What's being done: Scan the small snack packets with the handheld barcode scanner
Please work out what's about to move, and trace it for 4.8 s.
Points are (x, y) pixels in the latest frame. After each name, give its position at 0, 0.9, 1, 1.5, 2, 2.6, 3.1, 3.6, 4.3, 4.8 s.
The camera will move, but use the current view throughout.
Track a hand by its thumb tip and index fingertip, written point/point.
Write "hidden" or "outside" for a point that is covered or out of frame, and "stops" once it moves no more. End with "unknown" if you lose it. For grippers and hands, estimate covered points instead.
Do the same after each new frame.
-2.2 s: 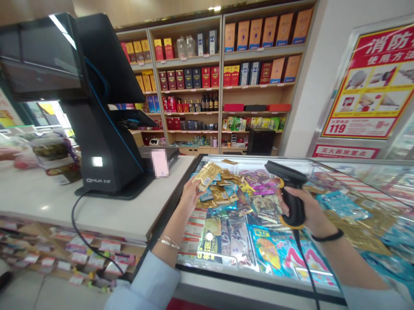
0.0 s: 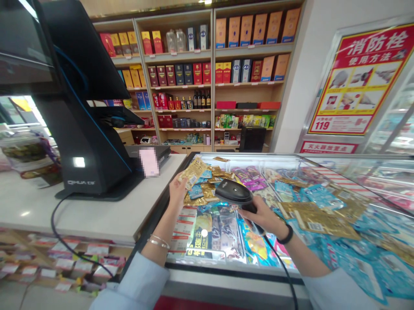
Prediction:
black handheld barcode scanner: (239, 196) (403, 213) outside outside outside (322, 194) (261, 195) (252, 200) (240, 200) (240, 201)
gold snack packet: (193, 172) (258, 170) (283, 179) (299, 204) hidden hidden hidden hidden hidden hidden
gold snack packet: hidden hidden hidden hidden hidden hidden (180, 192) (197, 190) (195, 173) (197, 174)
left hand: (189, 176)/(188, 171) (250, 175)/(248, 170) (270, 180)/(267, 175) (285, 205)/(288, 198) (285, 196)/(288, 194) (195, 182)/(194, 185) (208, 196)/(202, 200) (193, 184)/(194, 187) (188, 175)/(183, 177) (190, 175)/(184, 178)
right hand: (236, 210)/(242, 212) (383, 212)/(372, 210) outside/(403, 217) outside outside (309, 199)/(308, 203) (255, 199)/(257, 204) (247, 205)/(247, 205) (234, 210)/(236, 211) (234, 212)/(236, 211)

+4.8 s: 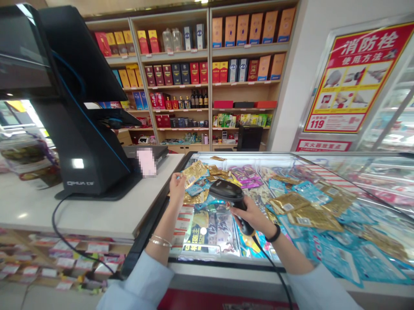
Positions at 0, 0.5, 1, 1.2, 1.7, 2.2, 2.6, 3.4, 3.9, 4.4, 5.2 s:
black handheld barcode scanner: (233, 199) (232, 199) (234, 197) (236, 197) (329, 194) outside outside outside (242, 198) (245, 197) (247, 197)
gold snack packet: (193, 173) (193, 173) (202, 175) (205, 182) (218, 171) (263, 188) (299, 203) hidden hidden hidden hidden
blue snack packet: hidden hidden hidden hidden hidden hidden hidden hidden hidden (194, 191) (193, 179)
left hand: (186, 175)/(181, 177) (185, 175)/(180, 178) (195, 178)/(189, 180) (201, 181)/(193, 184) (213, 172)/(206, 173) unknown
right hand: (227, 209)/(230, 208) (227, 210)/(229, 208) (230, 208)/(231, 205) (232, 206)/(234, 205) (322, 199)/(319, 200) outside outside (399, 207)/(387, 199) (239, 201)/(236, 200) (242, 198)/(237, 198) (243, 200)/(238, 198)

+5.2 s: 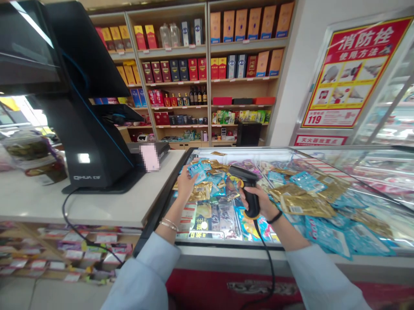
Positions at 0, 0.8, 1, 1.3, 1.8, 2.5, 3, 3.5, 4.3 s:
black handheld barcode scanner: (248, 185) (243, 188) (243, 186) (243, 188) (243, 187) (245, 187) (273, 184) outside outside
blue snack packet: (196, 172) (194, 167) (196, 166) (196, 167) (197, 168) (195, 170) (212, 173) (309, 186) (317, 201)
left hand: (198, 174)/(192, 167) (193, 169)/(183, 159) (196, 169)/(186, 160) (196, 170)/(187, 160) (199, 171)/(191, 161) (196, 171)/(187, 162) (211, 173)/(206, 165) (303, 191)/(310, 188) (300, 193)/(302, 191)
right hand: (245, 188)/(240, 187) (237, 193)/(239, 195) (238, 194)/(240, 196) (238, 195)/(240, 197) (238, 194)/(241, 197) (240, 192)/(242, 196) (267, 185)/(266, 187) outside/(409, 213) outside

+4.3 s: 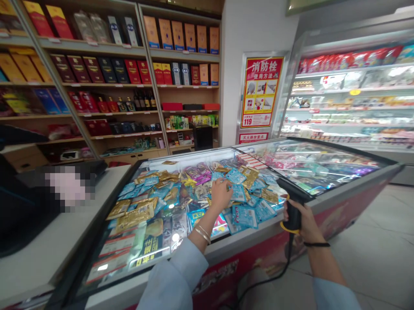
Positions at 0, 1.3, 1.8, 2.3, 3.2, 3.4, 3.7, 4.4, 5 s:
black handheld barcode scanner: (294, 201) (185, 192) (178, 188) (176, 193) (179, 191) (193, 177) (231, 156) (266, 173) (266, 172)
gold snack packet: (137, 214) (142, 203) (141, 188) (142, 187) (140, 187) (141, 184) (173, 165) (222, 190) hidden
left hand: (229, 189)/(231, 186) (139, 209)/(140, 201) (142, 193)/(140, 190) (141, 191)/(140, 188) (139, 192)/(138, 188) (140, 187)/(138, 184) (171, 169)/(171, 169) (219, 190)/(221, 188) (217, 181)/(218, 177)
right hand: (287, 200)/(284, 197) (180, 195)/(180, 195) (172, 198)/(177, 197) (171, 203)/(175, 203) (174, 198)/(177, 199) (188, 179)/(191, 183) (226, 158)/(225, 158) (263, 173)/(261, 173) (263, 172)/(260, 170)

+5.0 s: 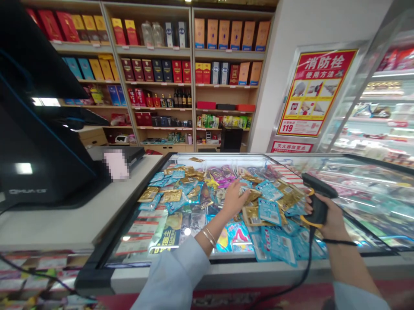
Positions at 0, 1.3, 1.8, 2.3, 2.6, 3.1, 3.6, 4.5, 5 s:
black handheld barcode scanner: (319, 196) (217, 189) (215, 189) (216, 190) (216, 190) (214, 189) (206, 195) stops
gold snack packet: (171, 196) (171, 196) (167, 210) (177, 186) (173, 186) (170, 173) stops
left hand: (247, 190)/(247, 186) (171, 194)/(171, 193) (174, 202)/(169, 202) (173, 185)/(174, 184) (164, 190)/(168, 184) (166, 176)/(163, 175) (163, 174)/(162, 172) (161, 174)/(161, 172) (161, 176)/(159, 174)
right hand: (314, 195)/(309, 191) (213, 189)/(211, 189) (211, 190)/(210, 191) (211, 190)/(210, 192) (211, 190)/(210, 191) (207, 194)/(211, 199) (199, 205)/(205, 207) stops

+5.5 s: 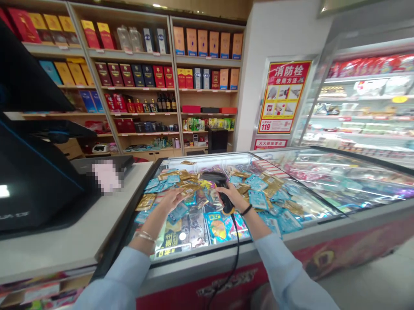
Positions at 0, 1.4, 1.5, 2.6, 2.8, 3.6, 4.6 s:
black handheld barcode scanner: (219, 187) (301, 189) (305, 184) (213, 181) (210, 185) (208, 187) (206, 190)
blue snack packet: hidden hidden hidden (179, 211) (179, 211) (171, 180) (165, 176)
right hand: (215, 189)/(219, 193) (297, 187)/(295, 187) (300, 184)/(297, 183) (208, 182)/(210, 184) (206, 185)/(207, 186) (202, 193)/(202, 193) (202, 197)/(201, 197)

